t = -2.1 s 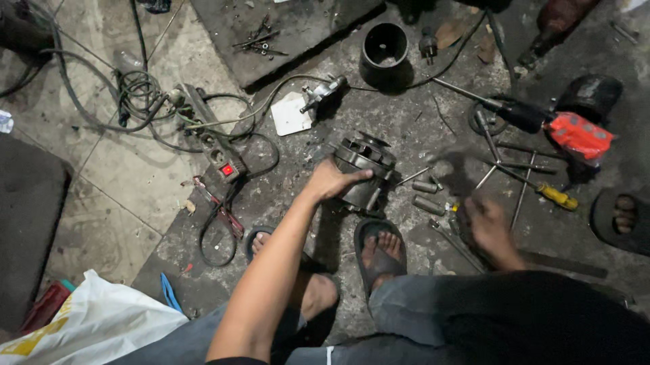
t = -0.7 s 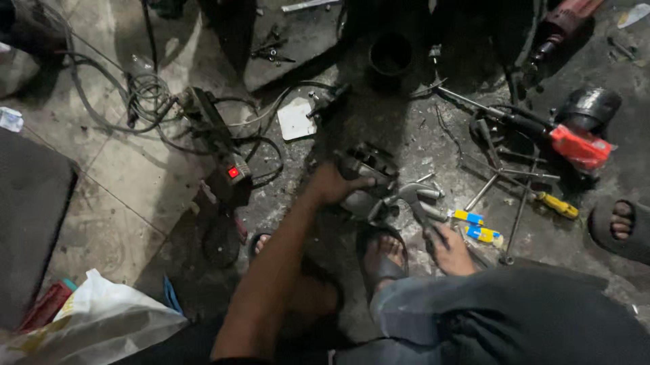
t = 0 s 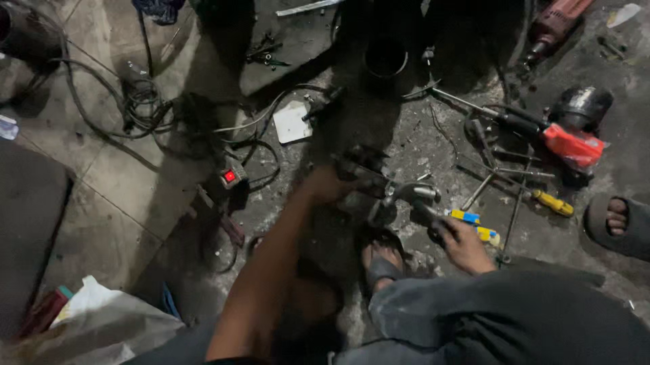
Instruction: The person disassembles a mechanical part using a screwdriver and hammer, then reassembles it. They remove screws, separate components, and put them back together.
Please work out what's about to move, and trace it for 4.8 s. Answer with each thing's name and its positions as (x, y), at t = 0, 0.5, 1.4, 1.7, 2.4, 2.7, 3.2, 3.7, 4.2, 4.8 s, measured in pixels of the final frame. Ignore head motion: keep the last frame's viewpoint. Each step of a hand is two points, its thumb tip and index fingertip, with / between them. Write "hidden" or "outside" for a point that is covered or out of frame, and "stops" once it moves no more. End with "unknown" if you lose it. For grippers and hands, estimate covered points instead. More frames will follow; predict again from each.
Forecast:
claw hammer with dark handle: (422, 209) (422, 238) (433, 203) (456, 174) (452, 169) stops
alternator front housing with rotor: (363, 169) (363, 167) (357, 168) (355, 168) (354, 160) (352, 155) (346, 144) (354, 141) (357, 137) (373, 139)
alternator stator ring with rectifier: hidden hidden hidden hidden (349, 182) (350, 188) (344, 198) (343, 205) (345, 209) (337, 204)
alternator rear metal housing: (361, 206) (360, 204) (354, 207) (357, 208) (359, 207) (360, 214) (358, 222) (360, 227) (355, 227) (354, 217)
left hand: (364, 187)/(357, 169) (370, 185)/(339, 162) (360, 187)/(349, 163) (364, 191)/(341, 166) (367, 195)/(346, 172) (365, 201)/(337, 179) (362, 214)/(328, 186) (360, 227)/(322, 192) (353, 241)/(328, 188) (346, 236)/(316, 182)
right hand: (435, 222)/(435, 215) (461, 239)/(445, 226) (457, 213)/(437, 194) (482, 196)/(475, 170) (351, 174)/(362, 138) (350, 165)/(363, 129) (344, 150)/(354, 123) (366, 130)/(376, 119) (379, 128)/(390, 129) (401, 144)/(405, 148)

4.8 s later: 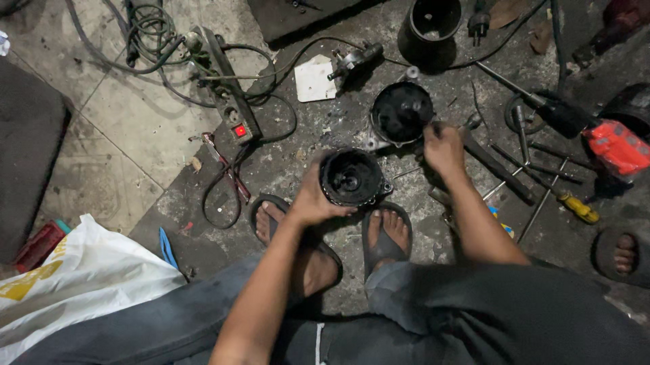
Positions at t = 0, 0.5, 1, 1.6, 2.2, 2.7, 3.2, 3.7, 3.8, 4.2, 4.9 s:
alternator stator ring with rectifier: (350, 177) (346, 175) (362, 178) (365, 181) (367, 179) (373, 177) (369, 180) (363, 170) (345, 159) (316, 180) (324, 182)
alternator rear metal housing: (366, 194) (362, 188) (359, 193) (358, 196) (364, 198) (382, 189) (381, 190) (381, 193) (379, 183) (365, 180) (365, 180)
left hand: (355, 212)/(332, 151) (356, 208)/(320, 155) (371, 211)/(339, 156) (368, 219)/(339, 155) (373, 217)/(360, 163) (367, 192)/(364, 143) (366, 215)/(358, 150) (370, 207)/(340, 139) (359, 194)/(317, 126) (289, 182)/(308, 159) (272, 179)/(321, 156)
right hand: (427, 122)/(430, 127) (430, 116)/(430, 127) (436, 122)/(440, 125) (413, 181)/(413, 170) (390, 206)/(400, 164) (377, 208)/(389, 156) (374, 207)/(387, 153) (378, 206)/(395, 151) (381, 203)/(400, 151) (396, 200)/(414, 150) (452, 130)/(426, 94)

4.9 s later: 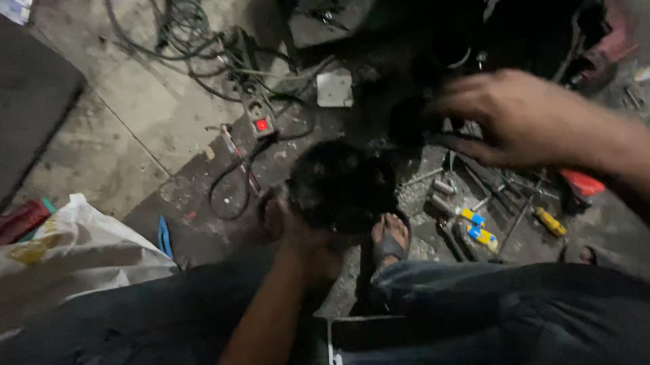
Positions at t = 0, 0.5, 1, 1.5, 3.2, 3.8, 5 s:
alternator stator ring with rectifier: (330, 186) (299, 183) (296, 187) (299, 188) (329, 201) (343, 191) (351, 196)
alternator rear metal housing: (380, 184) (380, 184) (367, 191) (367, 194) (379, 201) hidden hidden
left hand: (282, 178)/(328, 162) (252, 183)/(296, 161) (252, 188)/(292, 169) (255, 186)/(296, 168) (288, 198)/(322, 188) (297, 185)/(337, 169) (301, 183)/(342, 165)
right hand: (454, 145)/(434, 113) (431, 192)/(418, 164) (394, 196)/(381, 177) (386, 188)/(367, 176) (348, 45)/(346, 22) (389, 180)/(375, 166) (466, 187)/(476, 182)

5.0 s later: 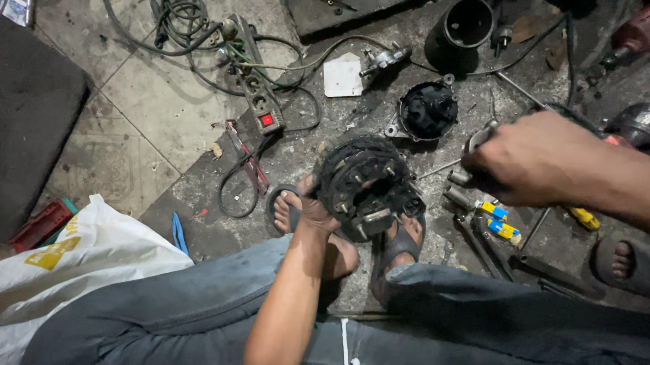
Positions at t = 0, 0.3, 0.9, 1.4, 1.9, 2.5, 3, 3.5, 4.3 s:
alternator stator ring with rectifier: (364, 188) (368, 184) (371, 176) (367, 173) (368, 178) (368, 178) (368, 178) (365, 179) (369, 184)
left hand: (311, 176)/(354, 156) (323, 191)/(359, 168) (322, 179)/(358, 157) (316, 177)/(359, 151) (319, 182)/(360, 160) (316, 180)/(363, 154) (315, 174)/(366, 144) (311, 173)/(361, 148) (312, 175)/(363, 155)
right hand: (489, 178)/(501, 172) (492, 181)/(471, 167) (490, 190)/(471, 163) (411, 226)/(389, 181) (415, 227)/(389, 181) (419, 235)/(403, 177) (460, 143)/(457, 125) (447, 155)/(443, 134) (446, 159)/(446, 138)

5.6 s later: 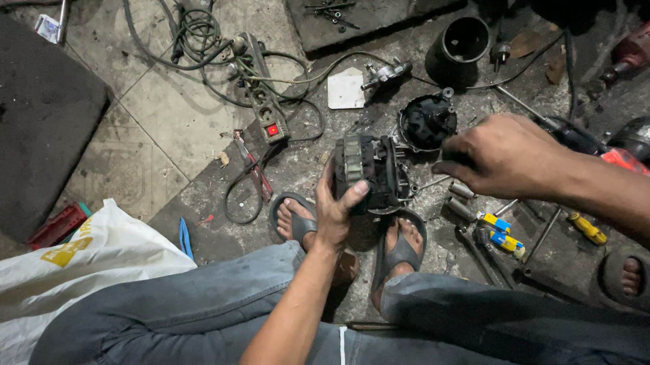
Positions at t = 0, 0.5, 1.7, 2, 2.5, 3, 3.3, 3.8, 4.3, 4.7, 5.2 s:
alternator stator ring with rectifier: (368, 174) (370, 176) (381, 183) (369, 178) (340, 176) (352, 191) (350, 187) (371, 194) (378, 196) (339, 168) (308, 169)
left hand: (363, 186)/(354, 151) (358, 181)/(360, 157) (379, 204)/(372, 157) (351, 189)/(354, 154) (291, 179)/(326, 157) (292, 188)/(335, 167) (293, 182)/(339, 167) (313, 185)/(363, 169) (320, 187)/(366, 168) (294, 171)/(324, 153) (272, 175)/(293, 157)
right hand: (443, 175)/(450, 159) (414, 209)/(406, 120) (409, 224)/(403, 143) (435, 209)/(432, 112) (439, 185)/(434, 144) (445, 182)/(444, 157) (437, 187)/(434, 162) (433, 188)/(431, 164) (435, 189)/(432, 166) (442, 181)/(441, 157) (451, 201)/(454, 178)

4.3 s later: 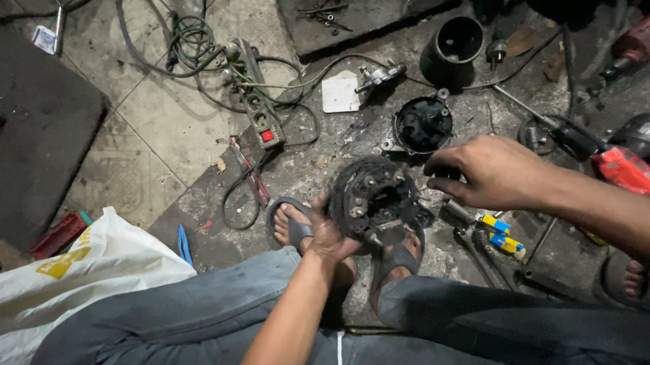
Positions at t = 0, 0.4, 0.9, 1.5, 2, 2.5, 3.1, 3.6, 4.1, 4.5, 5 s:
alternator stator ring with rectifier: (374, 200) (335, 171) (305, 172) (305, 180) (312, 172) (337, 136) (342, 127) (326, 122) stops
left hand: (317, 191)/(363, 170) (291, 174)/(322, 156) (270, 178)/(290, 160) (269, 190)/(286, 180) (278, 177)/(296, 166) (319, 135)/(326, 139) (329, 122)/(339, 136) (358, 191)/(350, 185) (359, 190)/(349, 170) (318, 194)/(312, 186) (276, 194)/(275, 183)
right hand: (433, 191)/(430, 167) (440, 182)/(438, 158) (450, 202)/(453, 178) (398, 210)/(414, 188) (397, 213)/(406, 182) (405, 221)/(426, 183) (409, 216)/(430, 176) (400, 219)/(387, 207) (422, 243)/(430, 228) (479, 221)/(491, 206) (520, 242)/(532, 230)

